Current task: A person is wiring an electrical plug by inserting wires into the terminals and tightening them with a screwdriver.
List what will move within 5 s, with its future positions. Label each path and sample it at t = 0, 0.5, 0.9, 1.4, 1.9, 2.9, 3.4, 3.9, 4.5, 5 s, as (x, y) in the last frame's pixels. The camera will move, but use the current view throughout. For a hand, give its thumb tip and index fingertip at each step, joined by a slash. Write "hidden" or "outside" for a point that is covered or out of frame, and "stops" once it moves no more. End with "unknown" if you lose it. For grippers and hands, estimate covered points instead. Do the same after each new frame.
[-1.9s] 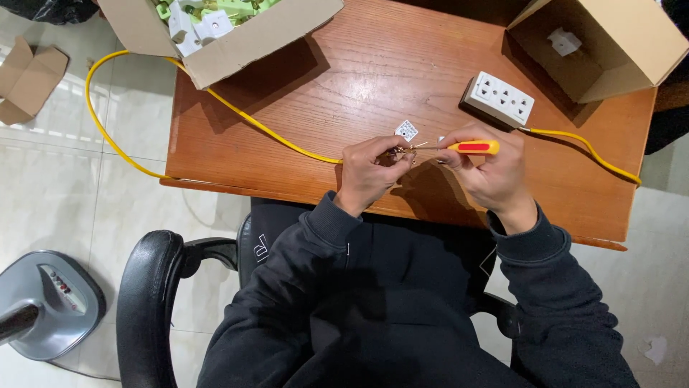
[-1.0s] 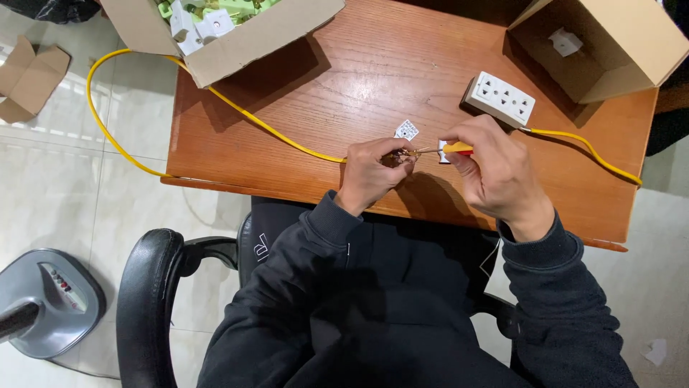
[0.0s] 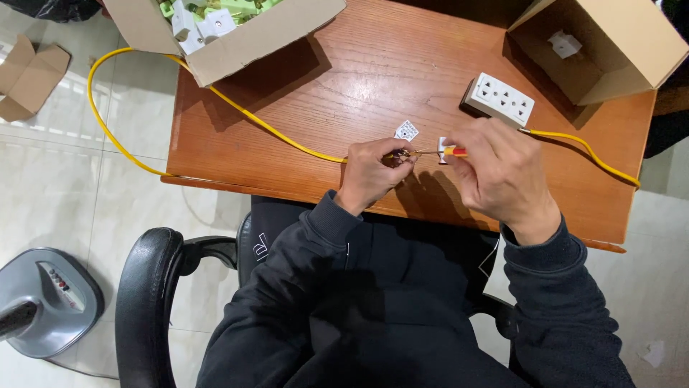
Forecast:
yellow and red screwdriver: (452, 151) (453, 152) (456, 152) (444, 153) (446, 155) (427, 154) (437, 151) (497, 133) (466, 134) (444, 134)
right hand: (440, 152)/(449, 140) (441, 151)/(452, 145) (442, 155)/(472, 147) (440, 153)/(448, 150) (430, 159)/(438, 139) (427, 156)/(425, 149) (429, 152)/(426, 132) (471, 128)/(467, 112) (417, 145)/(417, 152) (410, 131)/(411, 130)

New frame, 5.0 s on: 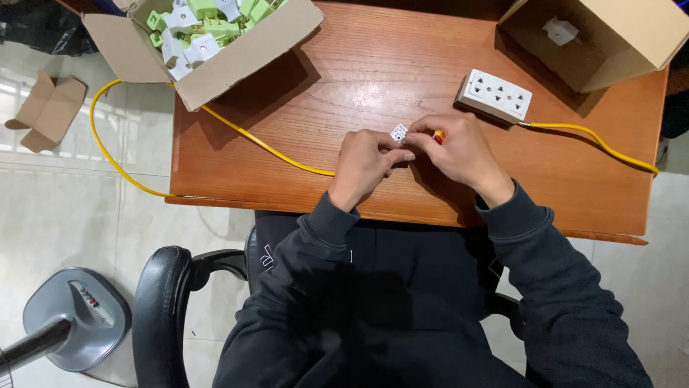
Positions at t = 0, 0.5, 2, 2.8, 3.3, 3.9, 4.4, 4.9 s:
left hand: (409, 154)/(404, 149) (400, 143)/(398, 127) (400, 138)/(391, 134) (396, 139)/(390, 138) (397, 139)/(392, 129) (398, 131)/(400, 128) (388, 131)/(398, 132) (388, 133)/(401, 135)
right hand: (404, 136)/(405, 135) (405, 123)/(405, 130) (425, 110)/(413, 107) (416, 125)/(413, 130) (420, 124)/(416, 136) (421, 128)/(412, 137) (419, 133)/(413, 140) (422, 138)/(411, 141)

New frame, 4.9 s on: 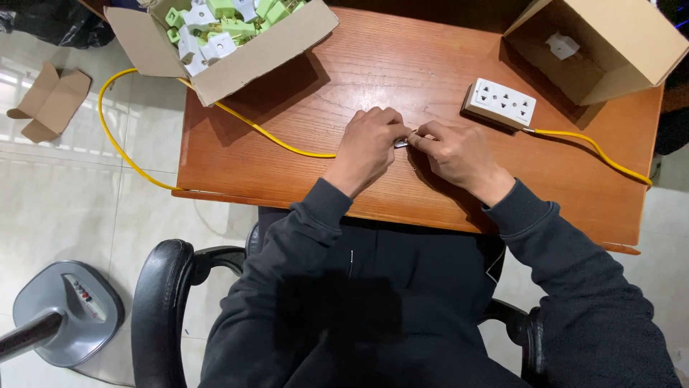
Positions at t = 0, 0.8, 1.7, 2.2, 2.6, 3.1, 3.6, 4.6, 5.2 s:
left hand: (393, 136)/(405, 139) (403, 158)/(402, 152) (403, 159)/(400, 150) (400, 159)/(396, 141) (400, 159)/(397, 146) (403, 158)/(402, 151) (400, 161)/(396, 137) (401, 158)/(398, 153) (399, 161)/(398, 155)
right hand: (426, 142)/(415, 145) (426, 124)/(414, 106) (411, 146)/(410, 148) (416, 137)/(414, 149) (414, 141)/(415, 151) (417, 145)/(413, 150) (414, 142)/(407, 149) (411, 147)/(414, 152) (413, 152)/(412, 158)

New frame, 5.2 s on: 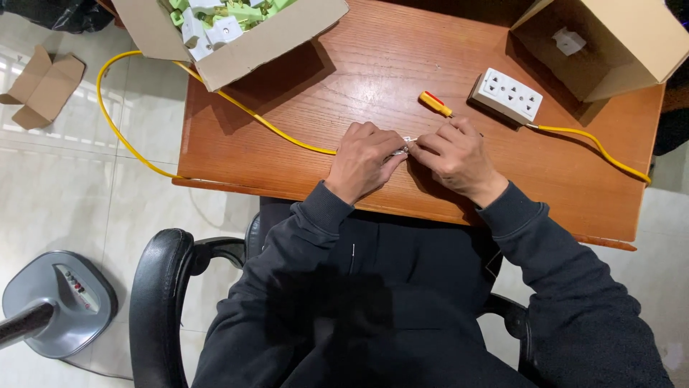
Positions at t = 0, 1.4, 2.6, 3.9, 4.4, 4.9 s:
white plug cover half: hidden hidden (450, 153) (398, 148) (403, 147) (405, 147)
left hand: (404, 154)/(403, 148) (404, 154)/(402, 147) (406, 154)/(402, 148) (400, 158)/(405, 135) (400, 157)/(394, 147) (397, 157)/(389, 148)
right hand: (419, 145)/(417, 152) (417, 146)/(412, 151) (449, 136)/(437, 140) (410, 154)/(411, 149) (408, 154)/(408, 144) (407, 154)/(406, 141)

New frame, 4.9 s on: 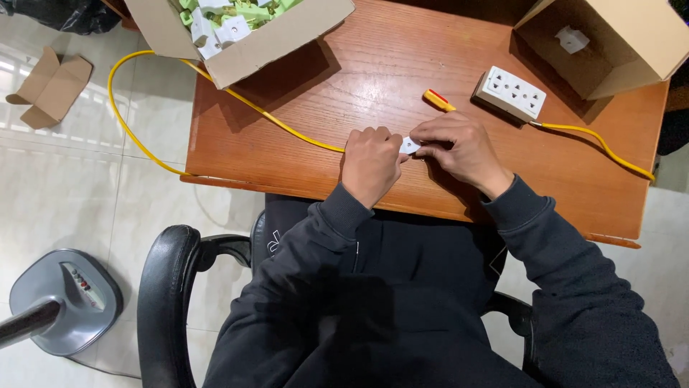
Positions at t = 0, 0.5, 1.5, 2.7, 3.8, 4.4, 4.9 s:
white plug base half: (408, 148) (405, 151) (415, 130) (408, 136) (416, 134) stops
white plug cover half: (409, 145) (405, 149) (414, 133) (407, 139) (416, 136) stops
left hand: (401, 155)/(393, 147) (399, 163)/(391, 150) (415, 141)/(417, 135) (409, 146)/(409, 123) (416, 143)/(410, 131) stops
right hand: (411, 153)/(410, 139) (410, 151)/(412, 148) (414, 135)/(420, 120) (415, 128)/(416, 131) (427, 125)/(416, 131) (425, 128)/(415, 127) (420, 135)/(424, 129)

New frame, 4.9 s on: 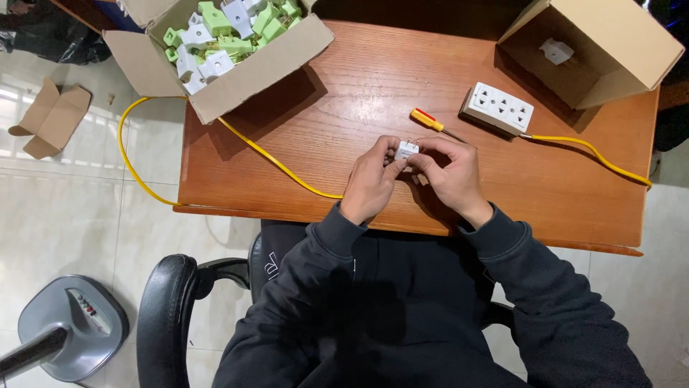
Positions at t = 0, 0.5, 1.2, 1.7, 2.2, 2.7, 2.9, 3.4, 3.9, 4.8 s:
yellow and red screwdriver: (436, 125) (436, 125) (430, 139) (448, 162) (446, 163) (426, 172) (430, 163) stops
right hand: (409, 153)/(412, 147) (407, 154)/(412, 148) (442, 149)/(434, 133) (440, 165)/(442, 158) (438, 164)/(440, 160) (419, 171)/(419, 160) (422, 167)/(434, 161) (428, 169)/(441, 158) (423, 167)/(437, 155) (419, 172)/(435, 163)

